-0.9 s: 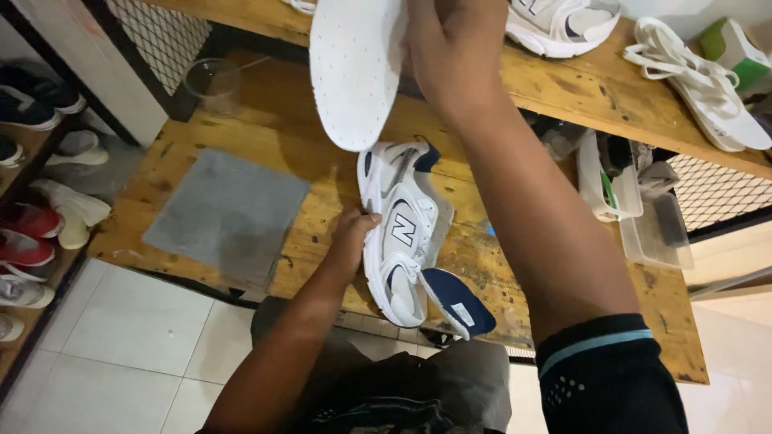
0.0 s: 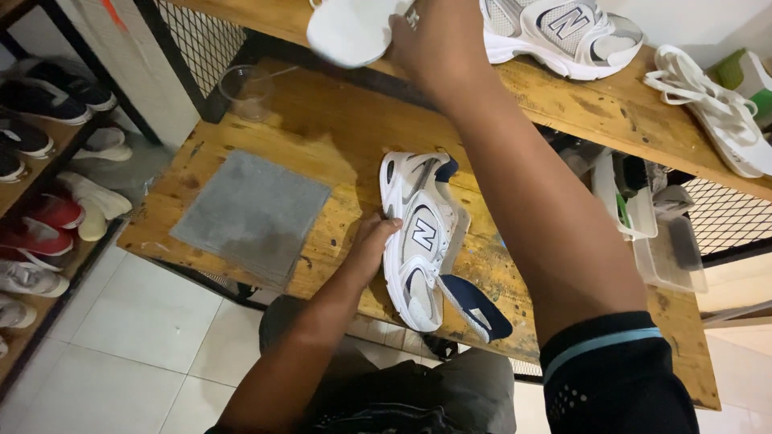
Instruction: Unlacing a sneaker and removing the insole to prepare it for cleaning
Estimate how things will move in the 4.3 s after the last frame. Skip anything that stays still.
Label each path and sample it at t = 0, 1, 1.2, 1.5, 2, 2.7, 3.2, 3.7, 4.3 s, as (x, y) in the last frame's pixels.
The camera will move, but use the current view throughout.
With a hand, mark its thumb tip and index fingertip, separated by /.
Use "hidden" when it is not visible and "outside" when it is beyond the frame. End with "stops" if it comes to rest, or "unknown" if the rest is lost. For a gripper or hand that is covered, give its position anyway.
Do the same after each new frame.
white insole: (357, 24) (346, 35) stops
white and navy New Balance sneaker: (419, 237) (416, 230) (431, 220) (451, 195) (426, 194) (438, 201) (454, 194) (450, 195) (446, 194)
left hand: (397, 223)/(405, 215) (399, 220)/(398, 205) (407, 219)/(401, 191) (432, 201)/(425, 173) (401, 199)/(400, 176) (414, 206)/(414, 177) (434, 200)/(428, 158) (428, 206)/(423, 170) (415, 207)/(415, 177)
right hand: (401, 22)/(418, 8) (530, 359)/(520, 282) (496, 342)/(519, 275) (515, 280)/(539, 251) (473, 251)/(508, 215) (487, 244)/(491, 229) (501, 244)/(510, 206) (484, 235)/(502, 225) (488, 230)/(499, 223)

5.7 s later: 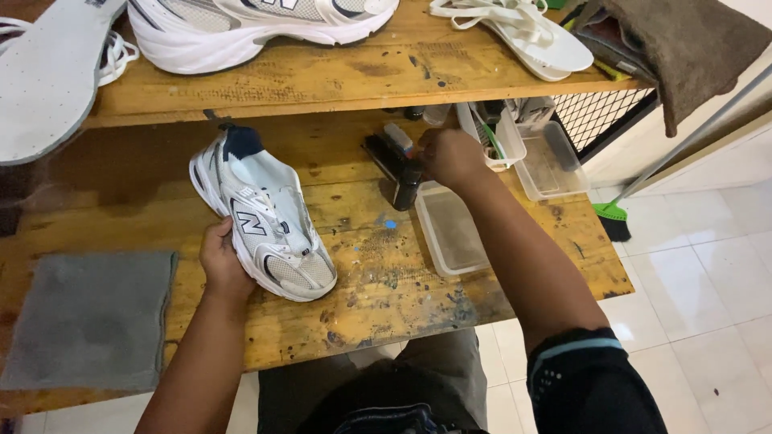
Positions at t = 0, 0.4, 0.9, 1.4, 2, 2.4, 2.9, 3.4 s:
red and blue brush with white bristles: (403, 141) (402, 143) (405, 135) (440, 128) (390, 256) (370, 252) (371, 256) (376, 251)
left hand: (227, 222)/(243, 206) (229, 221)/(246, 204) (230, 220)/(245, 206) (226, 215)/(242, 202) (221, 199)/(223, 192) (236, 203)/(240, 189) (224, 212)/(241, 210) (231, 212)/(237, 224)
right hand: (419, 156)/(422, 149) (413, 160)/(418, 156) (416, 151)/(422, 151) (449, 159)/(459, 151) (402, 285)/(401, 269) (373, 278)/(381, 270) (368, 284)/(385, 264) (471, 424)/(472, 400)

